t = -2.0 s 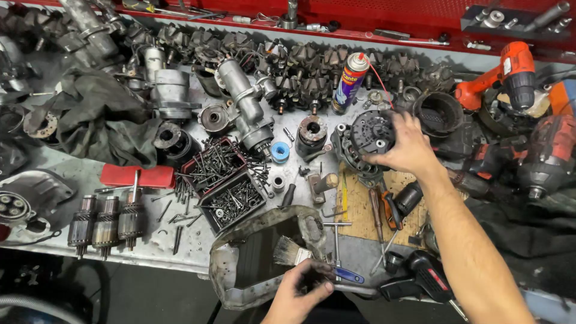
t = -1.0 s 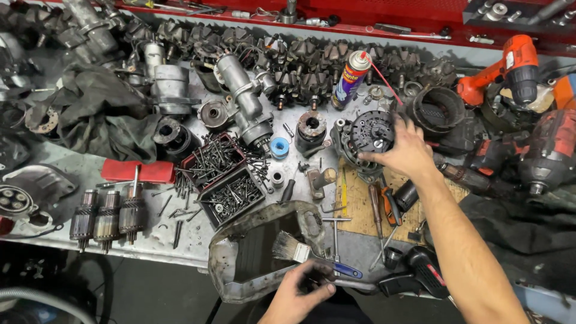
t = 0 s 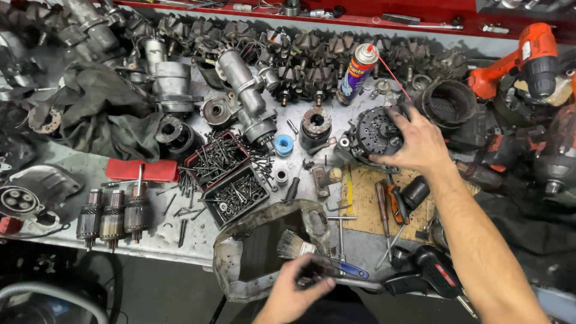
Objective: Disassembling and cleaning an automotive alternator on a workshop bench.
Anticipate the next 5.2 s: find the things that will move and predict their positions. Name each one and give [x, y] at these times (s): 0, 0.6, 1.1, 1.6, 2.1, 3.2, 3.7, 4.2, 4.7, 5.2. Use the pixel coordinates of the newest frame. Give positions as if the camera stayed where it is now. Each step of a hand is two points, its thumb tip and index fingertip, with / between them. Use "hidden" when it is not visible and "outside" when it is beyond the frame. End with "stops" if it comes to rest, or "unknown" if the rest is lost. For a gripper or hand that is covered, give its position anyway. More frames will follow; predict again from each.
black round alternator cover: [380, 131] [378, 139] [380, 141] [381, 138] [390, 124] [384, 136] stops
left hand: [333, 285]/[330, 268] [337, 149]/[337, 143] [347, 157]/[348, 141] [350, 156]/[352, 133] [347, 155]/[351, 130] [352, 163]/[353, 133] [351, 165]/[352, 143] [352, 165]/[359, 131] [351, 165]/[360, 137] [353, 168]/[360, 138]
right hand: [375, 161]/[390, 107] [375, 166]/[388, 119] [381, 175]/[391, 114] [377, 170]/[394, 116] [381, 160]/[401, 99] [385, 171]/[390, 112] [382, 167]/[387, 112] stops

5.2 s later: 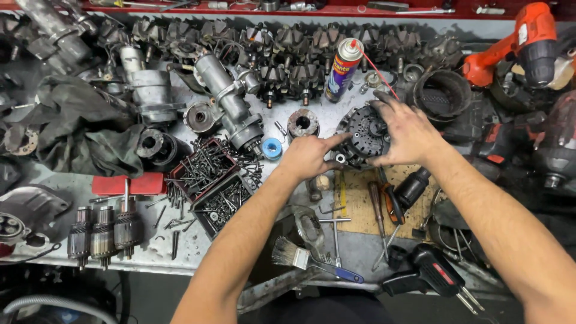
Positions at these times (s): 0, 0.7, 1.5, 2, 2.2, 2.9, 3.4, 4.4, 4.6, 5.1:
black round alternator cover: [370, 132] [375, 135] [375, 135] [375, 135] [375, 135] [375, 135] [375, 135] [401, 243] [398, 254] [393, 257]
metal alternator body: [363, 141] [364, 147] [364, 147] [364, 147] [364, 147] [364, 147] [376, 150] [391, 245] [389, 257] [385, 259]
wooden-handled hammer: [318, 186] [315, 180] [296, 172] stops
dirty cut-down plastic tray: [277, 252] [277, 252] [267, 259] [264, 255] [252, 259] [241, 267] [247, 268] stops
blue-handled paintbrush: [301, 257] [301, 257] [301, 257] [296, 256] [285, 255] [277, 260] [282, 261] stops
left hand: [341, 166]/[347, 134] [320, 193]/[314, 170] [213, 249]/[201, 244] [206, 294]/[208, 295] [195, 298]/[199, 304] [190, 301]/[192, 306] [175, 314]/[178, 311] [214, 295]/[214, 282] [250, 271]/[249, 257] [327, 246]/[325, 233]
right hand: [371, 164]/[375, 102] [382, 175]/[393, 168] [337, 226]/[336, 221] [320, 232]/[320, 232] [309, 228]/[307, 225] [335, 212]/[332, 202] [369, 170]/[363, 163] [403, 288]/[396, 255] [396, 295]/[387, 272] [387, 296]/[388, 275]

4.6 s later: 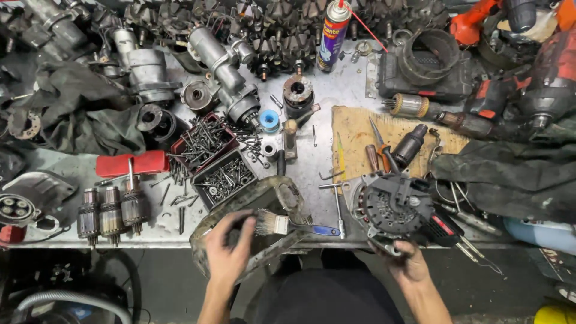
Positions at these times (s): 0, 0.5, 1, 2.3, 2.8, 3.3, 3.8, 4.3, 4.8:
black round alternator cover: [396, 205] [392, 211] [400, 207] [400, 204] [400, 204] [400, 204] [400, 204] [400, 204] [410, 201]
metal alternator body: [388, 209] [384, 214] [398, 214] [396, 209] [396, 209] [396, 209] [396, 209] [396, 209] [406, 206]
large brown-handled screwdriver: [373, 159] [373, 159] [373, 159] [374, 152] [364, 150] [405, 141] [422, 231] [447, 242] [481, 216]
left hand: [255, 222]/[253, 211] [327, 197]/[325, 187] [387, 198]/[375, 168] [376, 154]/[359, 149] [363, 140]/[353, 146] [389, 138]/[395, 109] [407, 165]/[406, 145] [403, 166]/[400, 153] [384, 161]/[382, 145]
right hand: [397, 247]/[388, 228] [390, 251]/[389, 233] [417, 213]/[427, 202] [479, 230]/[464, 224] [471, 220]/[459, 209] [465, 232]/[508, 191] [423, 263]/[424, 259] [442, 277]/[444, 271] [471, 253]/[471, 240]

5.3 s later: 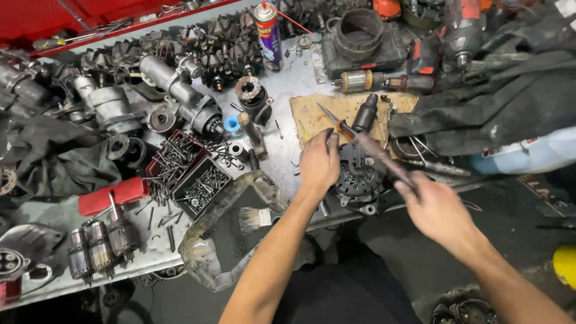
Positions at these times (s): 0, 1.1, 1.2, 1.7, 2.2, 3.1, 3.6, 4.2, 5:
metal alternator body: [356, 181] [358, 182] [359, 182] [350, 181] [348, 184] [343, 178] [345, 179] [363, 180] [353, 184]
large brown-handled screwdriver: [385, 162] [414, 180] [405, 183] [407, 206] [388, 212] [354, 174] [359, 193] [401, 198] [437, 177]
left hand: [335, 137]/[331, 132] [368, 198]/[352, 134] [367, 203]/[350, 134] [337, 174]/[325, 138] [338, 183]/[322, 142] [348, 212]/[308, 154] [305, 170]/[289, 153] [373, 131]/[360, 110] [376, 140]/[370, 117]
right hand: [402, 189]/[409, 188] [424, 216]/[425, 215] [418, 217]/[418, 223] [426, 251]/[419, 234] [408, 247]/[408, 235] [371, 203]/[382, 204] [378, 221]/[389, 218] [412, 228]/[419, 224] [434, 213]/[440, 211]

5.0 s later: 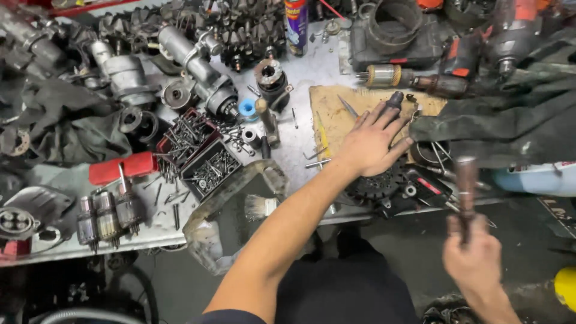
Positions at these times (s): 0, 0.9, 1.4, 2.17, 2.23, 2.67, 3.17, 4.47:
black round alternator cover: [373, 179] [383, 179] [376, 174] [371, 163] [371, 163] [371, 163] [371, 163] hidden
metal alternator body: [373, 184] [380, 185] [370, 178] [365, 167] [365, 167] [365, 167] [365, 167] hidden
large brown-handled screwdriver: [466, 191] [503, 197] [476, 221] [407, 116] [407, 116] [407, 116] [407, 116] hidden
dark green rag: [504, 126] [504, 126] [504, 126] [504, 126] [537, 110] [547, 112] outside [410, 160]
left hand: [408, 142]/[404, 116] [382, 141]/[374, 122] [351, 159]/[345, 143] [310, 233]/[310, 224] [305, 232]/[305, 224] [324, 205]/[324, 197] [554, 237]/outside [372, 179]/[348, 151]
right hand: [454, 227]/[461, 226] [479, 186]/[485, 189] [468, 220]/[451, 211] [439, 139]/[444, 120] [439, 141]/[450, 126] [506, 154]/[521, 147] outside [373, 190]/[408, 162]

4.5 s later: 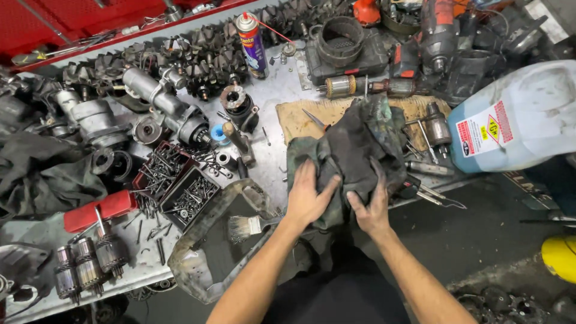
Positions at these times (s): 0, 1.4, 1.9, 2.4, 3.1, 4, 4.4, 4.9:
dark green rag: [349, 162] [353, 128] [354, 136] [346, 125] [356, 129] [392, 129] [420, 142] [451, 151]
left hand: [341, 184]/[315, 162] [348, 200]/[318, 166] [347, 201]/[319, 168] [354, 181]/[333, 151] [344, 187]/[346, 166] [346, 174]/[341, 156] [358, 178]/[344, 147] [354, 176]/[339, 154]
right hand: [346, 195]/[371, 163] [349, 215]/[371, 165] [349, 216]/[371, 166] [355, 186]/[362, 157] [366, 189]/[369, 174] [357, 180]/[369, 164] [360, 176]/[369, 163] [369, 175]/[377, 154]

